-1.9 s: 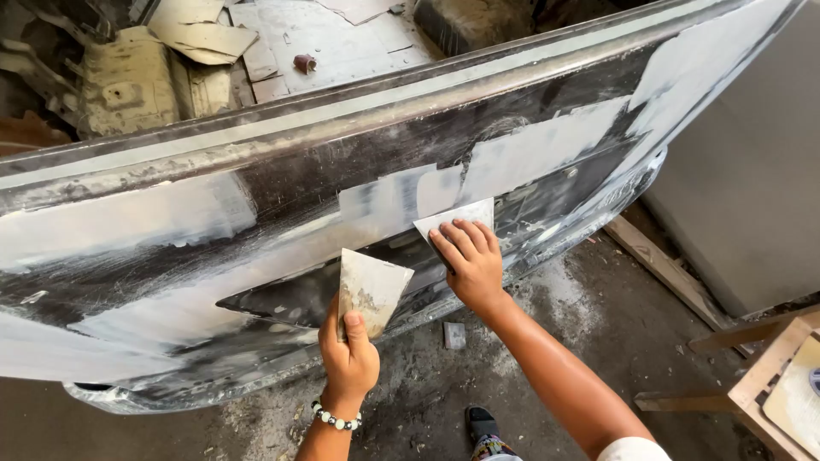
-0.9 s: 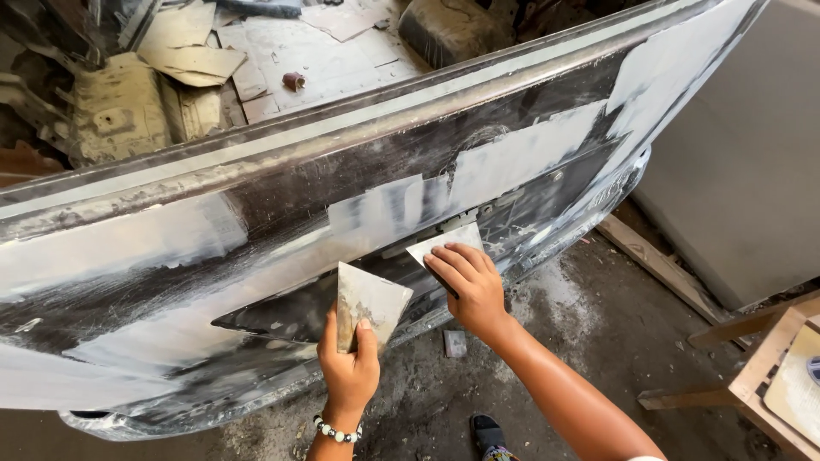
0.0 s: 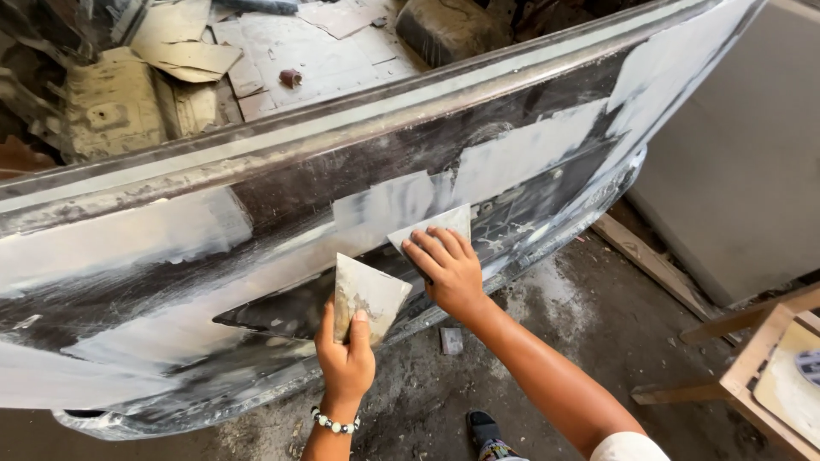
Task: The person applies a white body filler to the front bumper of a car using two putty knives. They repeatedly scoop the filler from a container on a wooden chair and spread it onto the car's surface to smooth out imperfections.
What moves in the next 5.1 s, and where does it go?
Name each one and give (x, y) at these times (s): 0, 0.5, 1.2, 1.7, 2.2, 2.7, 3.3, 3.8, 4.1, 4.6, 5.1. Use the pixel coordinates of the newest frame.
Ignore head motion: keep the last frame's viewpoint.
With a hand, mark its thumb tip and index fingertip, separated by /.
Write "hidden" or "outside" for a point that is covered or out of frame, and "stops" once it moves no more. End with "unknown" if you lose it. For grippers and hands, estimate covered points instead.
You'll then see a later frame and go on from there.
filler-stained metal putty knife: (369, 295) (376, 302) (403, 307) (405, 306) (405, 301) (394, 298) (390, 304) (383, 297) (390, 303) stops
dark-backed metal putty knife: (432, 232) (441, 311) (462, 331) (459, 318) (437, 322) (486, 202) (464, 183) (454, 216) (456, 188) (461, 201) (473, 192)
left hand: (359, 313)/(352, 288) (347, 305)/(355, 291) (388, 324)/(388, 296) (391, 322)/(390, 294) (393, 318)/(392, 290) (380, 313)/(380, 291) (374, 319)/(369, 293) (367, 311)/(360, 284) (380, 323)/(356, 283) (380, 325)/(354, 283) (375, 327)/(347, 286)
right hand: (426, 264)/(407, 240) (443, 323)/(428, 301) (470, 328)/(463, 307) (465, 330)/(455, 303) (450, 345)/(435, 310) (489, 231)/(473, 207) (453, 222)/(439, 190) (454, 246)/(436, 223) (458, 221)/(443, 193) (454, 239)/(438, 209) (468, 221)/(456, 201)

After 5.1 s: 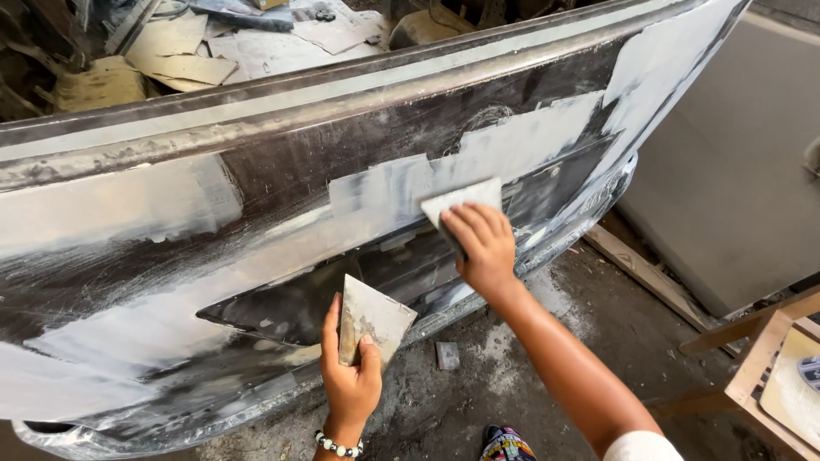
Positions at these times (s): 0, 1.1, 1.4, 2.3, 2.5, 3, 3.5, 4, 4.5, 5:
filler-stained metal putty knife: (375, 318) (285, 356) (232, 411) (257, 425) (253, 414) (257, 399) (279, 384) (264, 409) (260, 387) (269, 374)
dark-backed metal putty knife: (461, 204) (370, 377) (315, 430) (293, 421) (318, 437) (325, 409) (316, 314) (302, 228) (296, 260) (274, 234)
left hand: (366, 339)/(338, 298) (247, 375)/(260, 351) (202, 438)/(214, 400) (196, 426)/(224, 394) (190, 414)/(231, 386) (240, 429)/(242, 390) (256, 402)/(268, 369) (215, 417)/(246, 395) (212, 393)/(246, 372) (226, 380)/(253, 357)
right hand: (457, 232)/(444, 212) (383, 374)/(372, 351) (327, 426)/(323, 401) (313, 436)/(295, 404) (322, 442)/(304, 414) (334, 401)/(333, 376) (326, 324)/(315, 291) (304, 272)/(263, 231) (306, 304)/(266, 271) (275, 284)/(227, 246)

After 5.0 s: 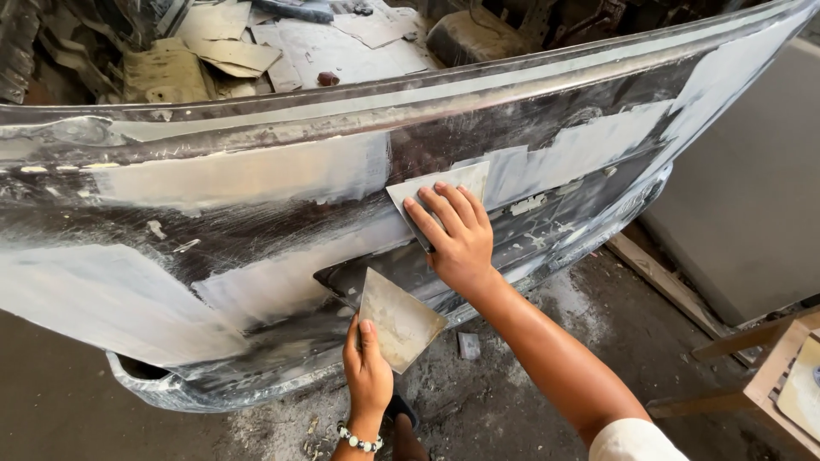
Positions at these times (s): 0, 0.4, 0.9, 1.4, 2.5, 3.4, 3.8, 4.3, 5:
filler-stained metal putty knife: (397, 321) (383, 314) (382, 317) (382, 320) (361, 320) (371, 322) (379, 325) (383, 320) (370, 323)
dark-backed metal putty knife: (439, 191) (428, 216) (416, 211) (401, 205) (378, 233) (424, 219) (464, 183) (441, 229) (453, 353)
left hand: (366, 324)/(378, 308) (374, 319)/(357, 296) (376, 324)/(361, 300) (374, 328)/(362, 302) (355, 327)/(346, 305) (360, 330)/(345, 307) (368, 333)/(354, 309) (370, 330)/(356, 305) (346, 336)/(355, 324)
right hand: (429, 236)/(407, 198) (434, 260)/(403, 229) (411, 253)/(384, 223) (400, 253)/(374, 216) (374, 267)/(349, 240) (423, 261)/(396, 232) (460, 225)/(439, 191) (451, 270)/(425, 241) (466, 349)/(453, 320)

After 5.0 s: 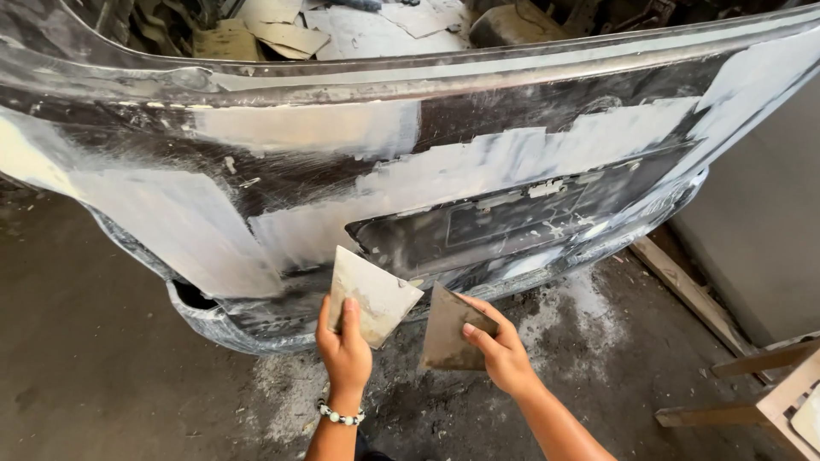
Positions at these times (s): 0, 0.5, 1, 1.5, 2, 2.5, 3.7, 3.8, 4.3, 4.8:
filler-stained metal putty knife: (373, 295) (357, 322) (295, 315) (295, 311) (300, 312) (312, 314) (329, 318) (335, 315) (383, 328) (588, 385)
dark-backed metal putty knife: (450, 332) (395, 257) (347, 189) (356, 214) (372, 194) (395, 193) (397, 220) (397, 233) (442, 338) (675, 459)
left hand: (349, 304)/(359, 294) (347, 333)/(346, 313) (278, 323)/(286, 307) (277, 318)/(285, 300) (281, 318)/(288, 302) (292, 320)/(300, 301) (303, 315)/(312, 299) (309, 312)/(320, 301) (354, 321)/(363, 303) (562, 361)/(571, 346)
right hand: (462, 329)/(453, 301) (407, 272)/(396, 238) (343, 229)/(312, 195) (343, 247)/(325, 216) (360, 225)/(341, 192) (385, 226)/(369, 192) (390, 249)/(370, 220) (388, 264)/(368, 235) (453, 346)/(444, 315) outside/(703, 441)

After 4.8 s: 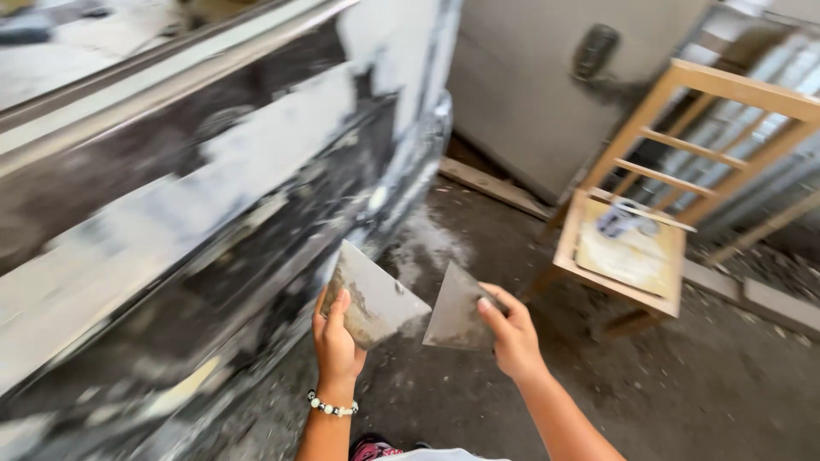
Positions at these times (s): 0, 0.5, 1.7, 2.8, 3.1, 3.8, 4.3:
filler-stained metal putty knife: (373, 298) (534, 272) (582, 207) (578, 216) (572, 226) (569, 231) (561, 235)
dark-backed metal putty knife: (459, 312) (561, 323) (613, 200) (588, 214) (589, 218) (583, 225) (579, 230)
left hand: (343, 292)/(350, 276) (516, 253)/(519, 246) (579, 210)/(578, 208) (566, 194)/(586, 216) (569, 212)/(583, 228) (565, 222)/(576, 234) (562, 228)/(570, 239)
right hand: (480, 303)/(471, 289) (597, 319)/(588, 305) (617, 218)/(622, 202) (595, 225)/(593, 212) (592, 227)/(592, 215) (578, 236)/(581, 223) (574, 239)/(580, 229)

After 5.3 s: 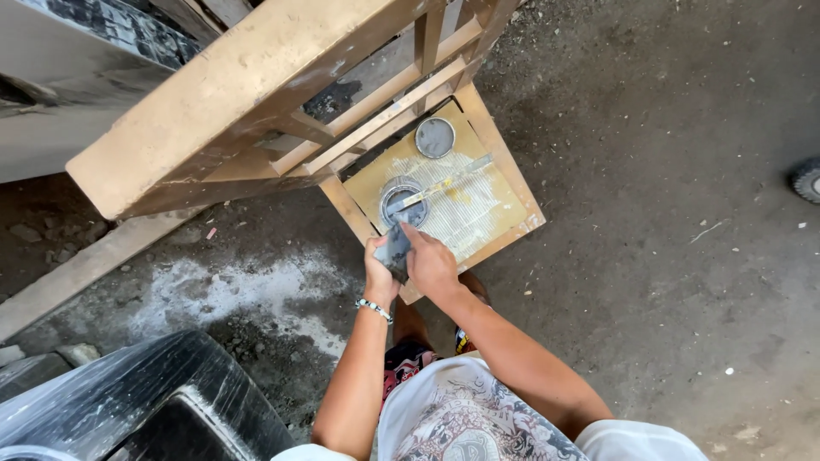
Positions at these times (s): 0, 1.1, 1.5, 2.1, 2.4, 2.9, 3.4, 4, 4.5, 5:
filler-stained metal putty knife: (389, 250) (390, 257) (390, 258) (377, 272) (376, 273) (383, 271) (370, 284) (352, 306) (354, 302) (360, 302)
dark-backed metal putty knife: (402, 241) (403, 246) (421, 245) (424, 232) (426, 250) (427, 260) (433, 265) (444, 237) (438, 243) (433, 201)
left hand: (380, 237)/(401, 231) (383, 241)/(404, 231) (376, 247)/(396, 228) (356, 256)/(391, 243) (357, 257)/(391, 243) (360, 255)/(397, 240) (348, 267)/(384, 251) (329, 292)/(363, 273) (332, 287)/(366, 269) (342, 284)/(373, 268)
right hand: (416, 251)/(405, 222) (414, 252)/(409, 222) (424, 236)/(427, 224) (426, 219)/(435, 215) (431, 235)/(444, 227) (437, 266)/(431, 249) (437, 260)/(437, 247) (453, 224)/(453, 226) (446, 230)/(448, 223) (440, 223)/(434, 210)

